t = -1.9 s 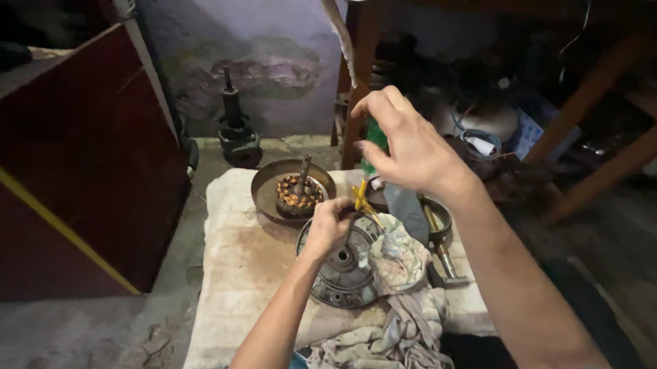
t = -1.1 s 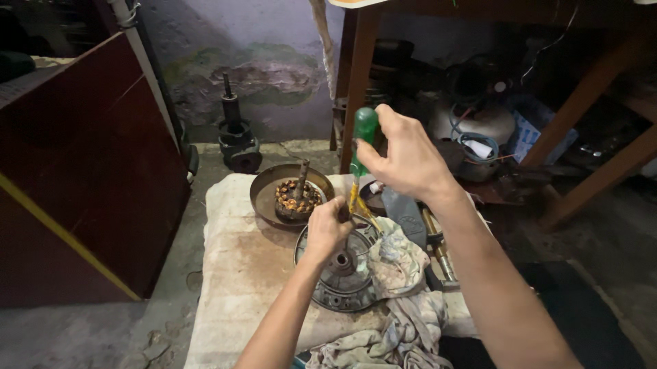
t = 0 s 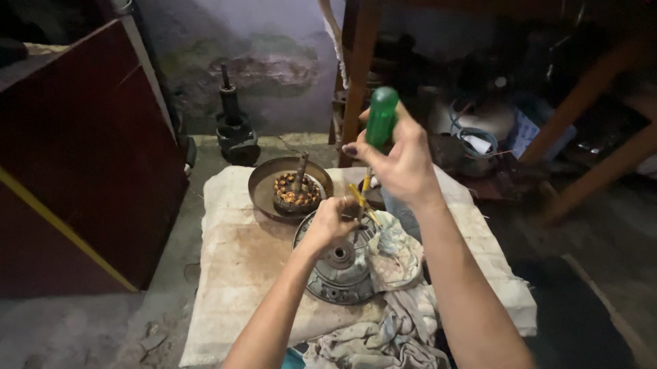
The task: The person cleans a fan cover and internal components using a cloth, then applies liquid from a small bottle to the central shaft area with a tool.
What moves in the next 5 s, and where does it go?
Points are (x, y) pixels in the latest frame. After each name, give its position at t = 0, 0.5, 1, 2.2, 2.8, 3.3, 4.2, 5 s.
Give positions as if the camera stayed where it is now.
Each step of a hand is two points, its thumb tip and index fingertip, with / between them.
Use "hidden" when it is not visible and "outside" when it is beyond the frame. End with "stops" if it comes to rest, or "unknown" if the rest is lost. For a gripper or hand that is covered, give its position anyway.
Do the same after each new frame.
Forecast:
green-handled screwdriver: (371, 164) (381, 177) (370, 186) (352, 178) (357, 178) (355, 176) (343, 187) (360, 195)
left hand: (358, 225)/(358, 210) (334, 247)/(338, 245) (332, 241)/(341, 228) (335, 243)/(336, 234) (334, 244)/(335, 235) (333, 250)/(332, 244) (332, 250)/(330, 245) (332, 252)/(337, 239)
right hand: (358, 148)/(367, 123) (371, 154)/(382, 142) (364, 154)/(378, 140) (340, 154)/(353, 138) (348, 142)/(356, 135) (354, 136)/(357, 124) (338, 149)/(337, 169) (369, 139)/(367, 161)

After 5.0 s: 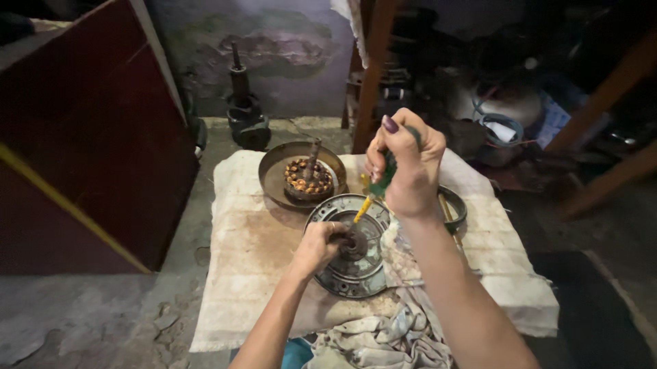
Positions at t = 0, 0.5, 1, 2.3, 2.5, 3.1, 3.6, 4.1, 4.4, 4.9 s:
green-handled screwdriver: (377, 189) (382, 186) (362, 184) (357, 179) (357, 184) (365, 182) (371, 178) (367, 186) (372, 191) (375, 188)
right hand: (390, 124)/(386, 150) (410, 112)/(404, 146) (362, 123)/(363, 137) (374, 130)/(364, 160) (367, 138)/(362, 164) (378, 145)/(372, 171) (359, 174)/(365, 190) (358, 195)/(361, 204) (374, 163)/(358, 153) (375, 144)/(376, 141)

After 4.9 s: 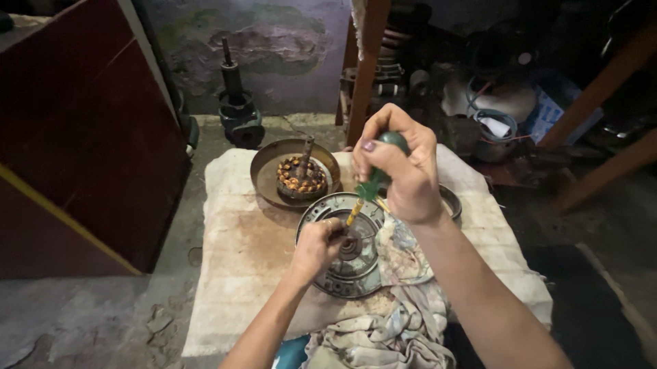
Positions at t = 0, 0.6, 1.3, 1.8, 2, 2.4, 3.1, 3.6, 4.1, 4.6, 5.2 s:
green-handled screwdriver: (368, 191) (379, 188) (379, 188) (375, 189) (375, 189) (370, 191) (375, 192) (377, 193) (375, 195) (378, 190) (403, 202)
left hand: (344, 238)/(344, 229) (345, 236)/(339, 228) (346, 236)/(342, 228) (344, 238)/(340, 229) (344, 237)/(341, 228) (343, 237)/(341, 227) (323, 232)/(295, 213) (322, 233)/(307, 212) stops
right hand: (367, 146)/(368, 144) (401, 123)/(399, 146) (401, 124)/(396, 146) (399, 125)/(394, 148) (399, 125)/(392, 149) (391, 126)/(387, 151) (385, 145)/(382, 163) (390, 151)/(389, 170) (382, 167)/(382, 180) (365, 192)/(371, 207) (448, 154)/(440, 181)

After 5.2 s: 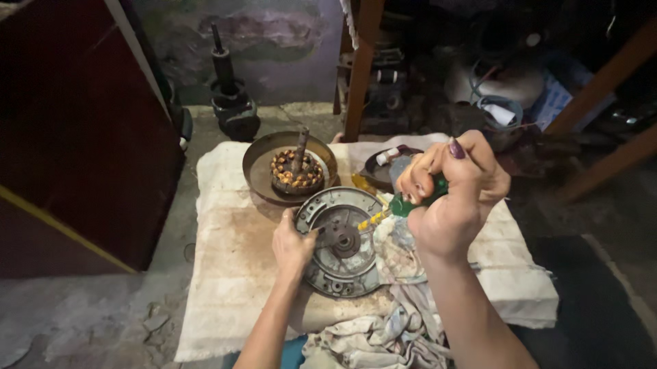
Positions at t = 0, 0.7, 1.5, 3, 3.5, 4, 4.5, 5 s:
green-handled screwdriver: (398, 206) (364, 199) (371, 198) (360, 188) (356, 186) (352, 178) (357, 186) (359, 186)
left hand: (315, 230)/(296, 210) (316, 238)/(301, 227) (315, 239)/(302, 227) (341, 227)/(341, 217) (336, 229)/(344, 217) (337, 223)/(333, 214) (345, 226)/(343, 215) (340, 229)/(347, 217)
right hand: (448, 151)/(439, 182) (389, 148)/(387, 167) (390, 164)/(385, 179) (336, 143)/(373, 122) (345, 160)/(355, 133) (343, 137)/(370, 107) (337, 156)/(364, 113) (359, 161)/(361, 130)

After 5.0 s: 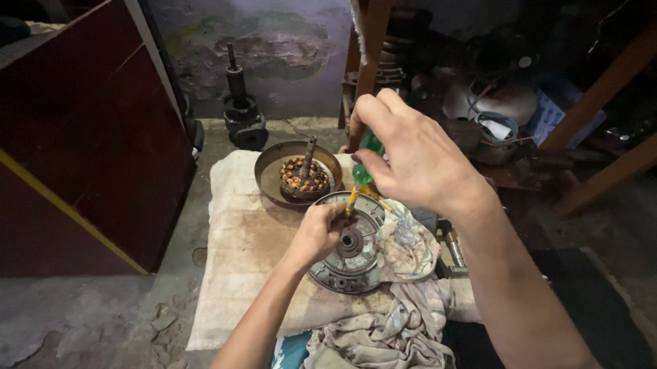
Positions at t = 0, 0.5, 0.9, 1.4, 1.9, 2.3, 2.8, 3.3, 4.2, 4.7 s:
green-handled screwdriver: (361, 175) (361, 176) (363, 174) (359, 174) (363, 175) (361, 173) (357, 177) (366, 177) (389, 167) (389, 169)
left hand: (343, 225)/(351, 214) (347, 220)/(346, 210) (348, 223)/(346, 214) (344, 225)/(352, 212) (347, 222)/(342, 215) (347, 223)/(349, 215) (346, 227)/(350, 213) (343, 239)/(340, 222) (326, 251)/(335, 241) (328, 236)/(332, 226)
right hand: (361, 154)/(363, 128) (355, 152)/(378, 123) (351, 160)/(362, 125) (354, 149)/(363, 119) (347, 149)/(371, 115) (363, 159)/(356, 125) (349, 155)/(351, 119) (350, 149)/(372, 113) (382, 130)/(405, 101) (383, 136)/(408, 106)

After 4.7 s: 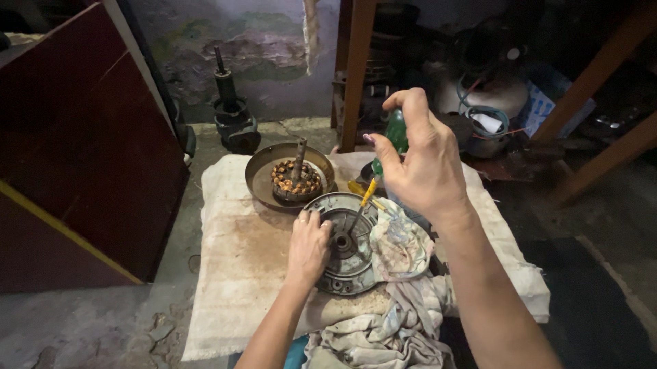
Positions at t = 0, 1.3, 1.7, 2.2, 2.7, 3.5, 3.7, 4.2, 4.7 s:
green-handled screwdriver: (379, 169) (375, 175) (371, 178) (375, 186) (371, 194) (379, 193) (381, 192) (384, 195) (387, 189)
left hand: (322, 238)/(326, 227) (321, 232)/(321, 223) (312, 232)/(314, 212) (353, 241)/(361, 229) (353, 244)/(361, 232) (351, 244)/(361, 231) (351, 245)/(362, 232) (355, 242)/(364, 232) (365, 288)/(338, 243)
right hand: (372, 136)/(394, 105) (365, 143)/(386, 114) (360, 147)/(381, 112) (359, 153)/(382, 119) (345, 162)/(392, 137) (354, 152)/(407, 137) (358, 149)/(408, 140) (371, 139)/(405, 149) (400, 126)/(403, 146)

